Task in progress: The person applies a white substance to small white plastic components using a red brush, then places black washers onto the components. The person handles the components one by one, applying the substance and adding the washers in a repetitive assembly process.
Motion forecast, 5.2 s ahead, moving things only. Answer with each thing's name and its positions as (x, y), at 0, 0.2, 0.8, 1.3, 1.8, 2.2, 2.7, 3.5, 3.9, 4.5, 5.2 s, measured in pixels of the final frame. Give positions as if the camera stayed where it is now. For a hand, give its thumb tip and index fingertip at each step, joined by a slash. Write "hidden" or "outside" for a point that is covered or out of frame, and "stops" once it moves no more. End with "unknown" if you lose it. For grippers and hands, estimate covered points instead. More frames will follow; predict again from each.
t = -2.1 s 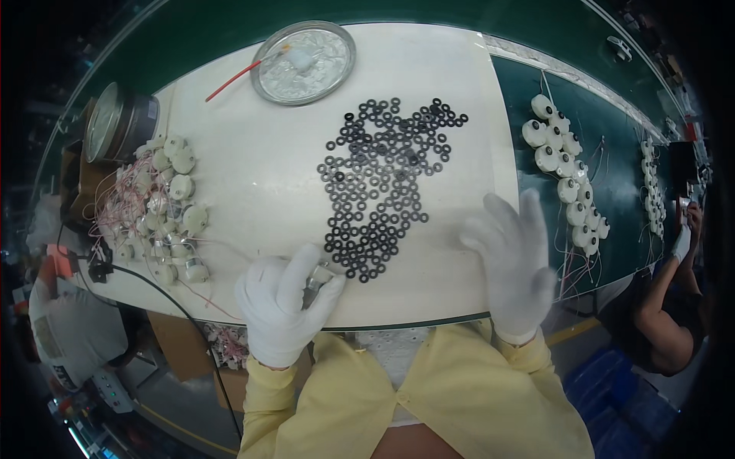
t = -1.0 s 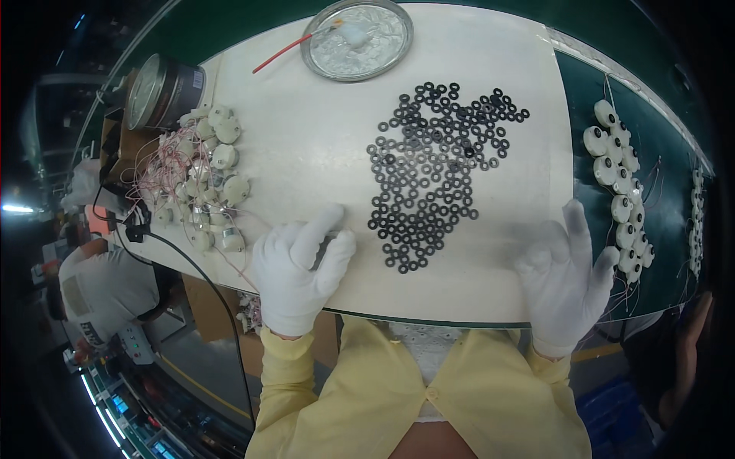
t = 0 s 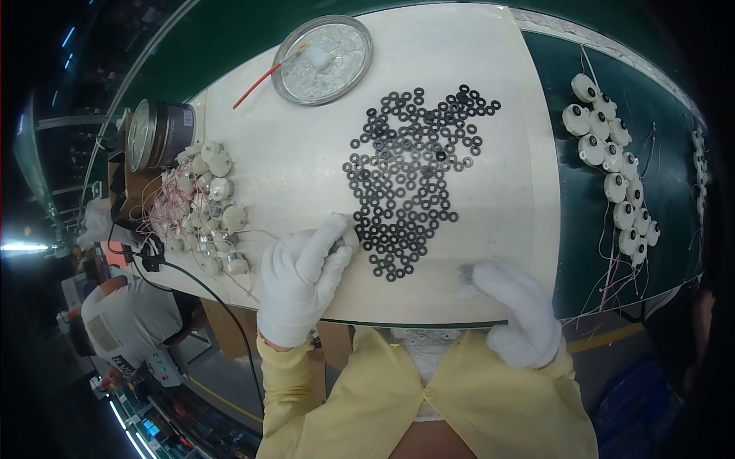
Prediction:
red-handled brush: (269, 75) (269, 75) (269, 75) (269, 75) (269, 75) (269, 75) (269, 75) (269, 75) (269, 75) (269, 75) (350, 18)
white plastic motor component with wires: (346, 240) (345, 238) (343, 257) (357, 266) (357, 310) (535, 338) (619, 237) (600, 183) stops
white plastic motor component with wires: (235, 264) (235, 264) (235, 264) (235, 264) (235, 264) (235, 264) (235, 264) (223, 239) (238, 257) (216, 245) (219, 243)
left hand: (343, 249)/(341, 218) (341, 248)/(337, 218) (334, 263)/(332, 250) (346, 265)/(339, 252) (329, 311)/(344, 281) (343, 346)/(355, 317) (247, 270)/(242, 245) (245, 261)/(232, 246) (284, 267)/(270, 245) (267, 240)/(247, 217) (272, 250)/(251, 222)
right hand: (480, 341)/(470, 274) (476, 340)/(469, 274) (473, 342)/(468, 274) (491, 325)/(479, 267) (374, 350)/(365, 270) (501, 363)/(526, 294) (610, 249)/(629, 217) (670, 259)/(685, 237) (675, 258)/(685, 229) (282, 82)/(269, 56) outside

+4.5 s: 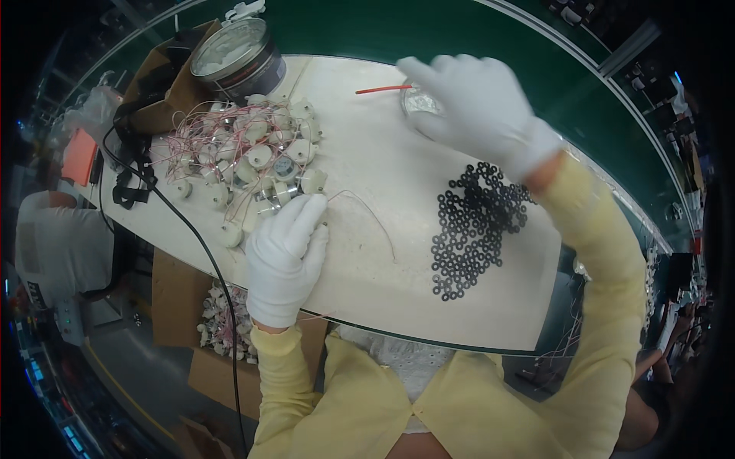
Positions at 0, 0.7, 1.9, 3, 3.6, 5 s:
red-handled brush: (393, 87) (493, 100) (483, 113) (478, 116) (538, 151) (610, 229)
white plastic motor component with wires: (272, 209) (266, 207) (267, 206) (267, 205) (278, 202) (286, 194)
left hand: (316, 230)/(320, 197) (317, 242)/(321, 204) (317, 239)/(322, 203) (317, 239)/(322, 203) (313, 235)/(316, 201) (289, 233)/(291, 202)
right hand: (425, 106)/(422, 80) (506, 83)/(499, 82) (492, 93)/(483, 101) (499, 118)/(483, 114) (587, 141)/(564, 140) (625, 242)/(619, 232)

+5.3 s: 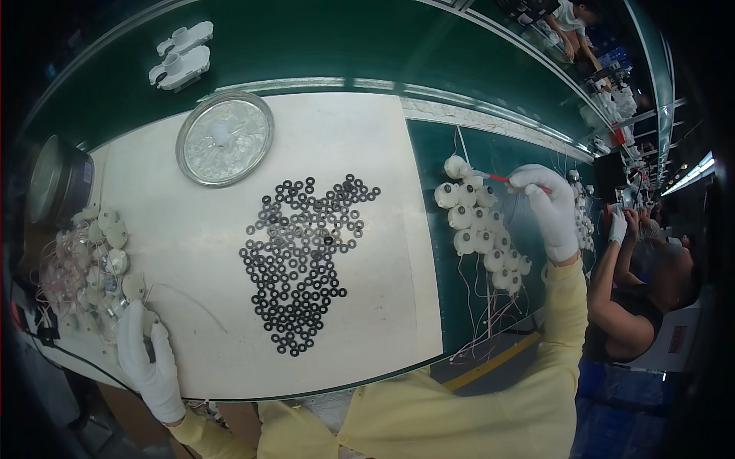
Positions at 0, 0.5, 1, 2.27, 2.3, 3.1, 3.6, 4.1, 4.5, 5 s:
red-handled brush: (502, 179) (508, 181) (502, 181) (488, 196) (488, 196) (500, 216) (502, 230) (502, 244) stops
right hand: (528, 190)/(515, 182) (535, 193)/(522, 185) (528, 195)/(514, 187) (514, 209)/(499, 201) (515, 210)/(499, 201) (527, 229)/(513, 221) unknown

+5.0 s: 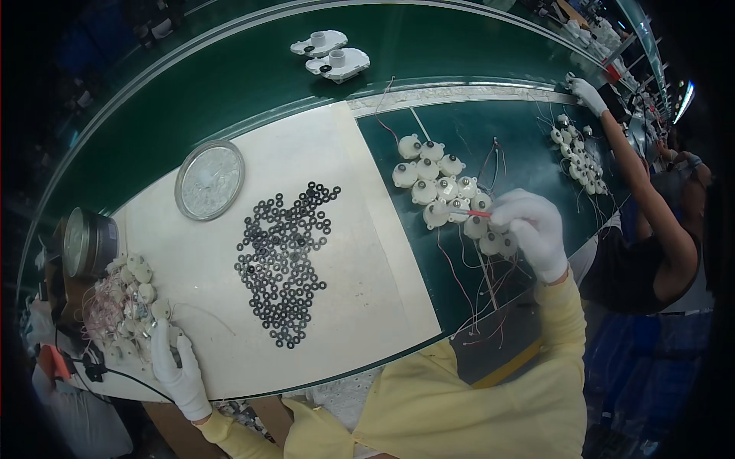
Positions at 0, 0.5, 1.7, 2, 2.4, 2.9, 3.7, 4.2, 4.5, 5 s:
red-handled brush: (483, 215) (486, 216) (485, 216) (487, 221) (502, 211) (505, 217) (508, 209) (485, 191) stops
right hand: (515, 225)/(499, 220) (516, 226)/(500, 221) (514, 229)/(499, 222) (516, 234)/(501, 226) (528, 224)/(514, 217) (530, 227)/(518, 222) (534, 222)/(521, 214) (513, 202)/(499, 197) stops

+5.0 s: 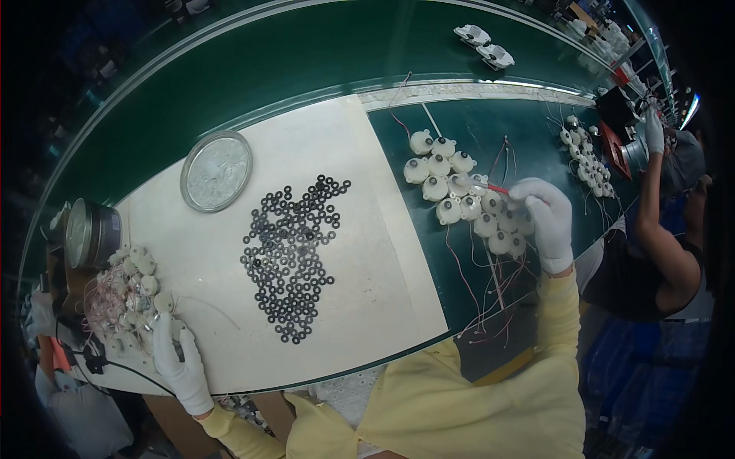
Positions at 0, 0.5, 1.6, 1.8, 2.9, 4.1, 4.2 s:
red-handled brush: (500, 189) (486, 165) (484, 168) (490, 169) (503, 114) (482, 128) (482, 128)
right hand: (527, 201)/(513, 195) (513, 175)/(496, 168) (511, 171)/(495, 169) (517, 174)/(501, 172) (552, 121)/(525, 109) (509, 110)/(490, 115) (509, 111)/(490, 116)

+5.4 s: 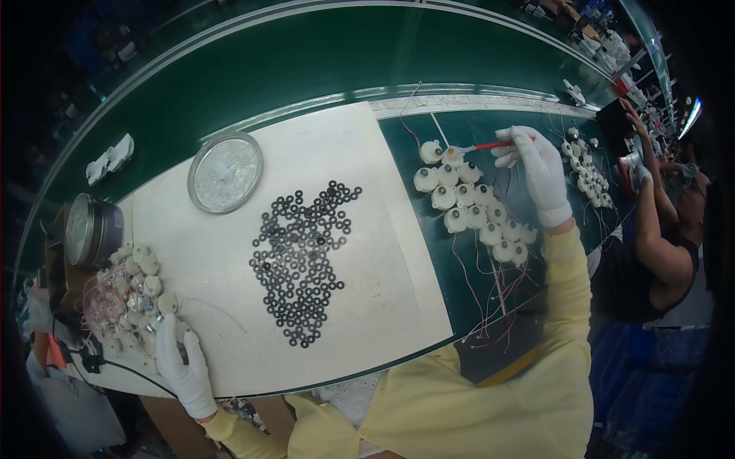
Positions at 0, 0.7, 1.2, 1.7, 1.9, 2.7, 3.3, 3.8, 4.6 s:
red-handled brush: (490, 146) (488, 143) (495, 142) (498, 145) (492, 143) (506, 150) (510, 158) (513, 164) (513, 167)
right hand: (518, 131)/(500, 133) (515, 128)/(497, 130) (522, 127)/(503, 129) (523, 130)/(506, 132) (520, 129)/(500, 130) (536, 139)/(518, 137) unknown

